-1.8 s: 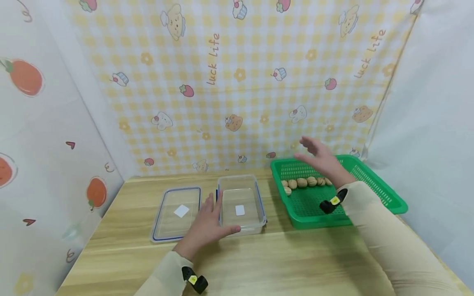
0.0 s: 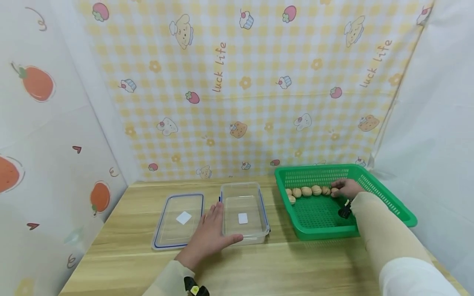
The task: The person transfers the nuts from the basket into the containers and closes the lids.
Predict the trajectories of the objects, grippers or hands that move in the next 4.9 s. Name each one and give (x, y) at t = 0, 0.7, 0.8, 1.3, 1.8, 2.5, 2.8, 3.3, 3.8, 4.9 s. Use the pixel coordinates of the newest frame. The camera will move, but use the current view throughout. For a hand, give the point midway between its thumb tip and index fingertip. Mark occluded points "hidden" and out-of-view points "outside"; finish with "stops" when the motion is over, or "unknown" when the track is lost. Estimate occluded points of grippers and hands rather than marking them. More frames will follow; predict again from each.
light brown walnut: (334, 191) (331, 182) (330, 180) (324, 174) (311, 171) (280, 169) (270, 169) (250, 174) (238, 182) (228, 196)
right hand: (331, 192) (328, 180) (327, 178) (321, 170) (308, 166) (276, 164) (264, 164) (244, 169) (232, 179) (222, 195)

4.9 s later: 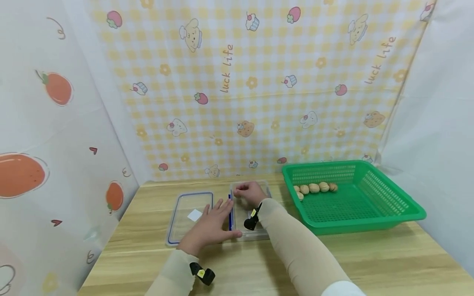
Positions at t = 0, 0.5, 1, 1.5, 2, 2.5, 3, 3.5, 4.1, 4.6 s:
right hand: (231, 192) (232, 196) (233, 196) (234, 194) (249, 171) (286, 154) (317, 160) (328, 169) (330, 179) (331, 186)

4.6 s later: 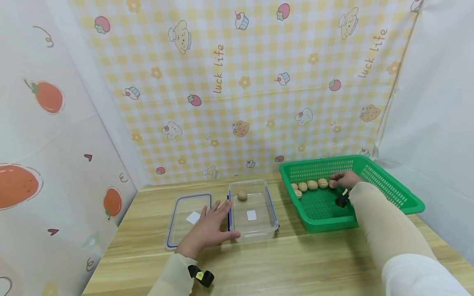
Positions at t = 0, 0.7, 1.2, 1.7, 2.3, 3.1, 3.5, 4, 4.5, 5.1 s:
darker brown walnut: (333, 183) (329, 176) (314, 170) (299, 169) (272, 173) (242, 184) (239, 191) (236, 192) (236, 193) (237, 196)
right hand: (329, 183) (325, 174) (310, 168) (295, 167) (267, 171) (236, 184) (233, 191) (231, 193) (231, 194) (231, 197)

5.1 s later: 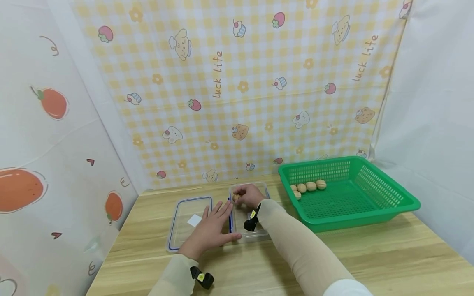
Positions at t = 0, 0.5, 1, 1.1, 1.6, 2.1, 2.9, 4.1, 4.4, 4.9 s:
right hand: (231, 200) (232, 202) (232, 203) (232, 202) (232, 186) (260, 160) (310, 157) (319, 185) (319, 185) (316, 175)

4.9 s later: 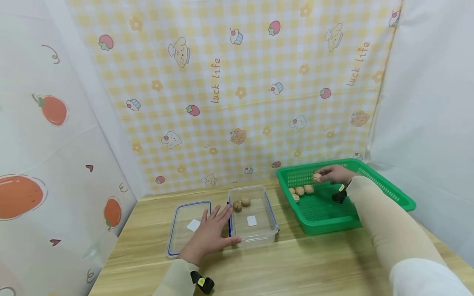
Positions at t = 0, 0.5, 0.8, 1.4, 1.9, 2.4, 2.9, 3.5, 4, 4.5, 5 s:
large pale walnut: (317, 178) (307, 174) (301, 172) (291, 169) (276, 172) (265, 177) (255, 182) (244, 190) (240, 199) (238, 205) (238, 208)
right hand: (314, 177) (305, 173) (298, 171) (288, 168) (273, 170) (261, 176) (250, 180) (239, 190) (236, 199) (232, 206) (231, 210)

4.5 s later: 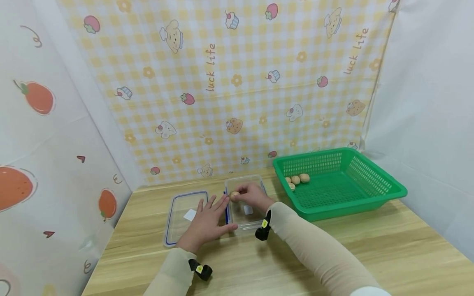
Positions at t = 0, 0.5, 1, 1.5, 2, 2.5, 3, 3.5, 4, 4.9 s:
right hand: (229, 197) (228, 201) (229, 202) (230, 202) (231, 202) (238, 178) (271, 156) (294, 158) (301, 168) (302, 179)

